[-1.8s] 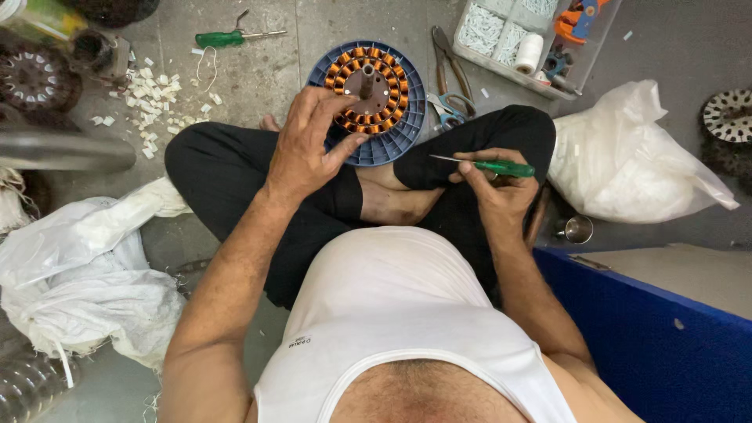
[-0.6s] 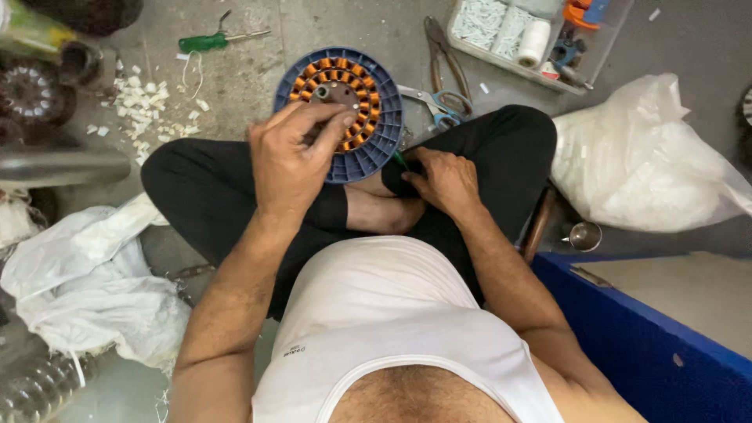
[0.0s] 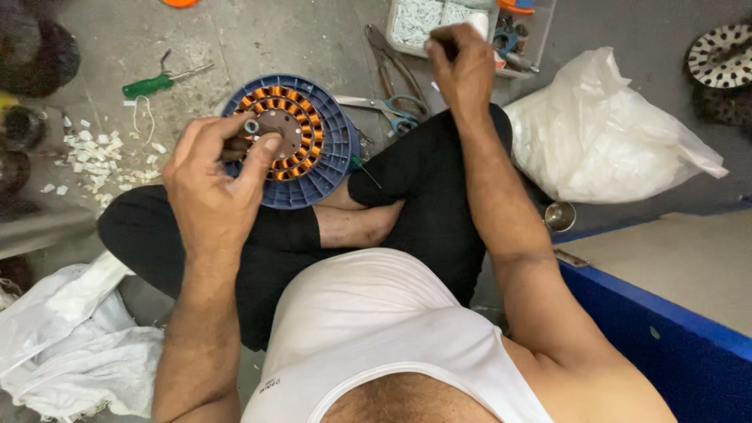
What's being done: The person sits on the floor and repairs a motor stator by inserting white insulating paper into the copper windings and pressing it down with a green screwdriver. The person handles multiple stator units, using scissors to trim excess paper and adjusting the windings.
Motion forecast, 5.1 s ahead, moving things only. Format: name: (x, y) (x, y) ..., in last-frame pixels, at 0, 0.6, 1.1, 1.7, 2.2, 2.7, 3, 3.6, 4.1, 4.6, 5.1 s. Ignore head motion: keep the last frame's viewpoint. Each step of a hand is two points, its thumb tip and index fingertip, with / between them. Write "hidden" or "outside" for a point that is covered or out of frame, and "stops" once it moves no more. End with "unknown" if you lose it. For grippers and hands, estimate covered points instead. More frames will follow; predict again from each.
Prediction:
copper-wound motor stator: (276, 133) (300, 136) (280, 135) (285, 141) (287, 138) (303, 125) stops
thin white insulating sleeve: hidden hidden hidden hidden hidden hidden (487, 167) (458, 171) (376, 217) (317, 145) (309, 146)
thin white insulating sleeve: hidden hidden hidden hidden hidden (450, 156) (448, 179) (448, 179) hidden hidden hidden
left hand: (270, 136)/(246, 117) (297, 148)/(288, 126) (211, 160)/(209, 153) (294, 174)/(279, 165) (277, 175)/(266, 168) (269, 156)/(259, 152) (286, 190)/(276, 185) (345, 256)/(326, 234) (351, 257)/(343, 238) (229, 209)/(231, 197) (281, 191)/(269, 171)
right hand: (432, 46)/(437, 38) outside outside outside outside (470, 156)/(475, 136) (483, 155)/(494, 134) (463, 175)/(469, 139) (386, 224)/(377, 179) (336, 153)/(323, 141) (313, 144)/(316, 134)

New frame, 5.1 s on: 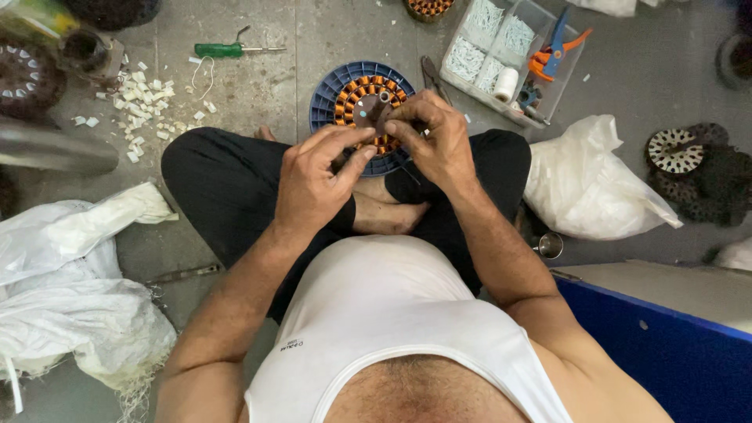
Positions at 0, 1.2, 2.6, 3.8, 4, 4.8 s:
thin white insulating sleeve: (383, 127) (420, 92) (427, 85) (426, 87) (418, 93) hidden
left hand: (373, 150)/(368, 129) (404, 114)/(401, 109) (405, 116)/(402, 106) (406, 115)/(402, 109) (406, 115)/(402, 108) (391, 124)/(384, 118)
right hand: (388, 126)/(393, 118) (424, 96)/(430, 72) (427, 95)/(434, 73) (426, 94)/(433, 77) (421, 97)/(427, 81) (398, 117)/(414, 69)

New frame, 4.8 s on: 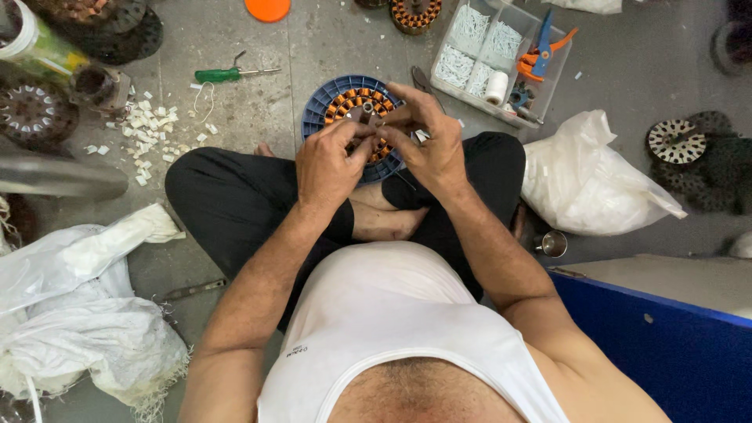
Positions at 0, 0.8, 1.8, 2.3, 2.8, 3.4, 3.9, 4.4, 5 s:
left hand: (376, 138)/(369, 132) (372, 128)/(370, 122) (372, 136)/(369, 130) (373, 137)/(369, 132) (306, 148)/(309, 112) (365, 176)/(311, 97) (367, 151)/(330, 87) (370, 137)/(359, 63) (374, 159)/(354, 76)
right hand: (383, 131)/(395, 85) (371, 143)/(381, 81) (371, 149)/(380, 88) (369, 150)/(379, 91) (440, 163)/(470, 111) (421, 193)/(425, 171) (384, 132)/(379, 122) (406, 123)/(401, 116) (413, 132)/(408, 130)

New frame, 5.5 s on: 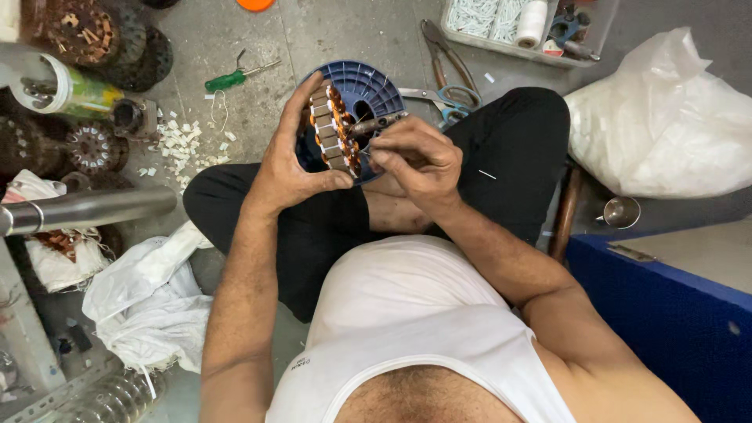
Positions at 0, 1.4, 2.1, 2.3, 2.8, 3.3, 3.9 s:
copper-wound motor stator: (334, 130) (338, 128) (338, 112) stops
left hand: (352, 191)/(313, 82) (339, 167)/(309, 90) (345, 150)/(306, 83) (344, 153)/(309, 79) (373, 179)/(338, 131) (352, 158)/(348, 147) (321, 144)/(319, 138)
right hand: (379, 153)/(377, 144) (386, 145)/(383, 137) (387, 129)/(386, 120) (380, 132)/(382, 120) (367, 149)/(367, 139) (366, 160)/(363, 145) (373, 124)/(380, 112)

